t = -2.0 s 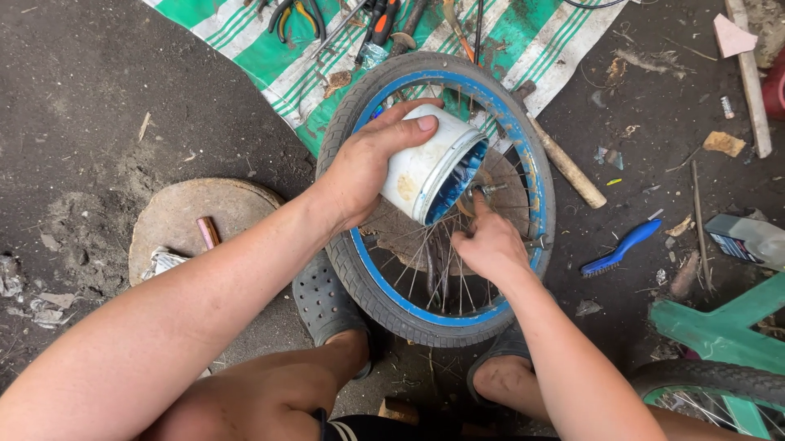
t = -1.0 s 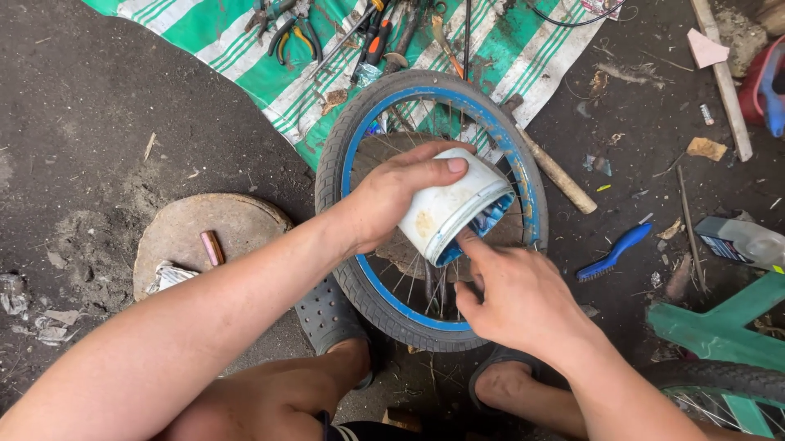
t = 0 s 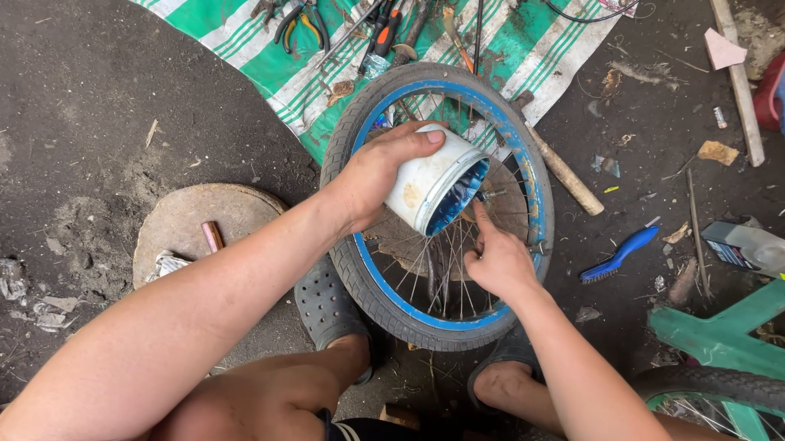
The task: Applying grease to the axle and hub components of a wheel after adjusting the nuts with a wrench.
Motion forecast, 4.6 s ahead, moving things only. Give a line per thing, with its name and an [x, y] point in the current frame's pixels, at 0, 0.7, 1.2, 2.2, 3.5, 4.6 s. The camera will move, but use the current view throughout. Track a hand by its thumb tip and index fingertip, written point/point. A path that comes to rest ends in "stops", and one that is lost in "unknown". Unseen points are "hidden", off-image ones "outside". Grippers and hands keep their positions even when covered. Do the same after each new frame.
white jar of blue grease: [437, 180] [440, 184] [441, 186] [440, 190] [448, 178] [456, 181]
left hand: [447, 133]/[452, 125] [451, 137]/[454, 128] [449, 139]/[455, 130] [447, 144]/[454, 135] [451, 130]/[457, 126] [464, 131]/[468, 130]
right hand: [473, 259]/[475, 205] [478, 260]/[489, 214] [467, 250]/[476, 206] [456, 238]/[466, 217] [517, 205]/[484, 190] [490, 233]/[488, 209]

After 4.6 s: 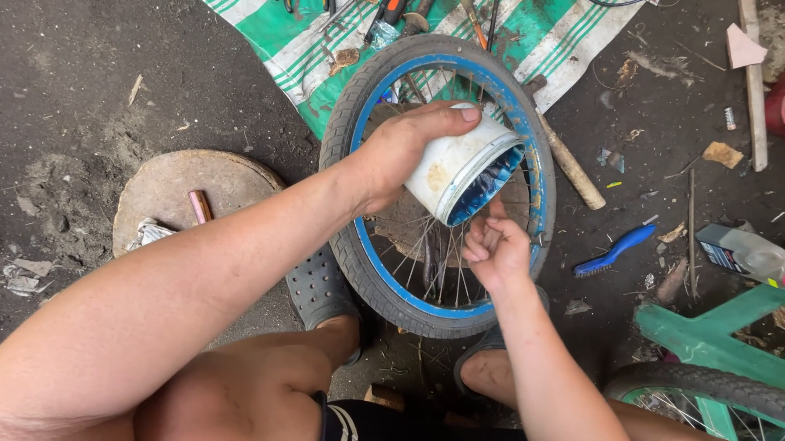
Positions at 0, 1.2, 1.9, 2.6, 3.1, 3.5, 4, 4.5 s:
white jar of blue grease: [466, 165] [478, 199] [385, 191] [332, 158] [308, 159] [316, 153] [333, 182] [340, 180]
left hand: [482, 112]/[483, 111] [499, 154]/[512, 144] [400, 151]/[406, 148] [336, 121]/[337, 120] [336, 126]/[308, 105] [337, 117]/[315, 94] [349, 150]/[348, 149] [356, 147]/[355, 148]
right hand: [491, 222]/[490, 197] [454, 284]/[452, 230] [538, 248]/[527, 210] [477, 232]/[477, 196] [457, 231]/[457, 194] [434, 244]/[449, 194] [445, 235]/[451, 186] [442, 230]/[449, 181]

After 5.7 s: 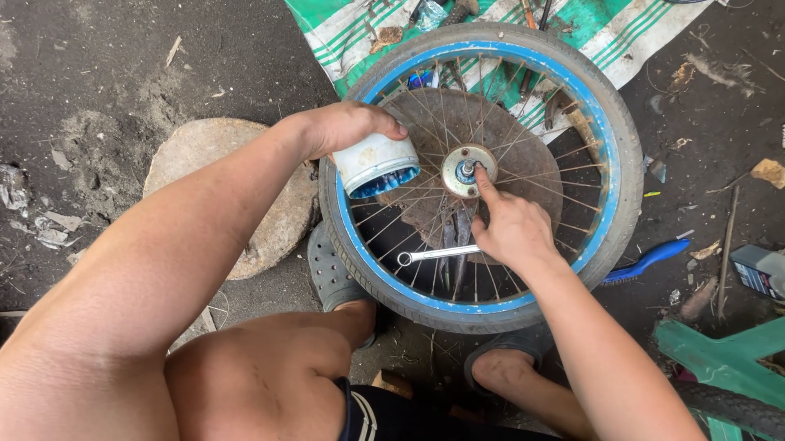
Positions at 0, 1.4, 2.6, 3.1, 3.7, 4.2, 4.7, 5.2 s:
silver combination wrench: [460, 250] [460, 250] [460, 250] [460, 250] [460, 250] [430, 202] [353, 155] [350, 154]
left hand: [399, 131]/[396, 132] [407, 130]/[401, 134] [406, 139]/[399, 143] [417, 139]/[409, 145] [419, 145]/[411, 153] stops
right hand: [481, 223]/[478, 172] [479, 216]/[475, 183] [509, 198]/[483, 166] [530, 198]/[503, 163] [503, 192]/[479, 153] [500, 206]/[482, 160] [497, 207]/[487, 163] [494, 196]/[496, 178]

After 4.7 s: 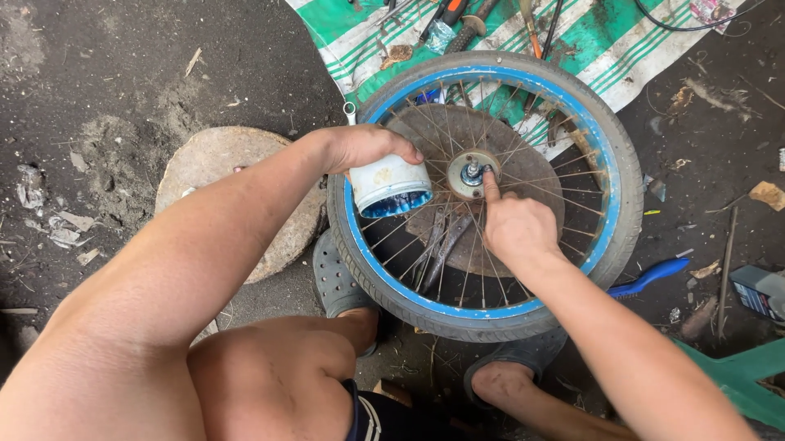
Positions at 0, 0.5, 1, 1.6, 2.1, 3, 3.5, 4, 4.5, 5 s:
left hand: [422, 154]/[412, 160] [422, 158]/[414, 163] [428, 161]/[419, 166] [427, 164]/[416, 171] [429, 169]/[417, 175] [427, 161]/[410, 168] [437, 170]/[420, 178] [436, 170]/[420, 177] [424, 160]/[410, 165] [425, 163]/[412, 169]
right hand: [499, 220]/[490, 176] [496, 209]/[498, 191] [499, 215]/[488, 172] [481, 210]/[482, 179] [486, 239]/[487, 193] [466, 160]/[477, 161] [455, 161]/[479, 166] [459, 178]/[470, 185] [534, 186]/[504, 165] [506, 200]/[490, 168]

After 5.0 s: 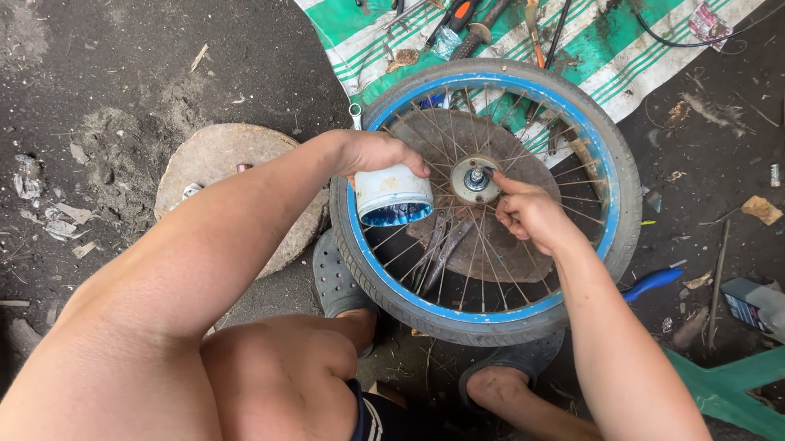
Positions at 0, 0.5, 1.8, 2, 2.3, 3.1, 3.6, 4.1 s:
left hand: [431, 168]/[417, 174] [425, 165]/[411, 171] [431, 176]/[418, 181] [433, 178]/[419, 184] [433, 179]/[419, 186] [433, 182]/[418, 188] [433, 184]/[419, 191] [428, 187]/[413, 194]
right hand: [509, 208]/[493, 176] [503, 222]/[488, 183] [509, 230]/[494, 182] [512, 231]/[491, 182] [516, 227]/[491, 185] [503, 238]/[495, 204] [491, 234]/[470, 191] [511, 233]/[480, 190]

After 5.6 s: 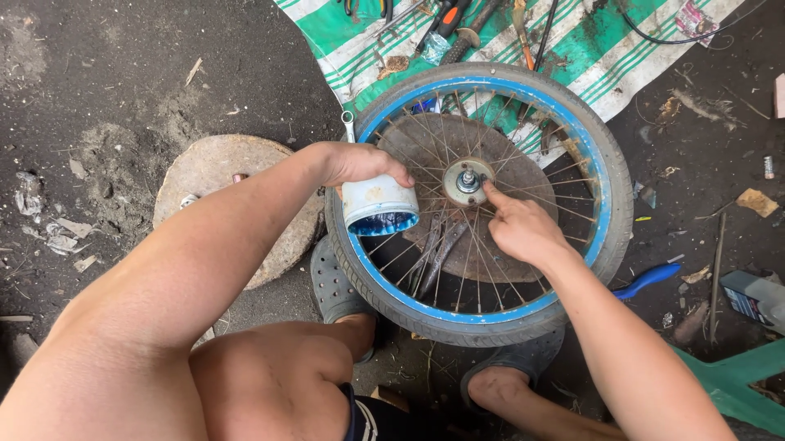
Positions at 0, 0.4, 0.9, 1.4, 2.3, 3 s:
white jar of blue grease: [380, 205] [379, 205] [405, 236] [403, 234] [422, 273] [489, 323]
bicycle wheel with blue rim: [478, 203] [476, 203] [477, 203] [475, 202] [481, 222] [570, 269]
silver combination wrench: [357, 172] [354, 171] [353, 169] [345, 170] [350, 184] [421, 176]
left hand: [420, 183]/[408, 190] [422, 187]/[411, 194] [438, 220]/[420, 189] [427, 218]/[419, 193] [459, 263]/[451, 217] [559, 331]/[575, 214]
right hand: [500, 223]/[485, 182] [506, 202]/[507, 173] [481, 230]/[510, 181] [479, 233]/[505, 185] [500, 251]/[533, 205] [596, 258]/[647, 228]

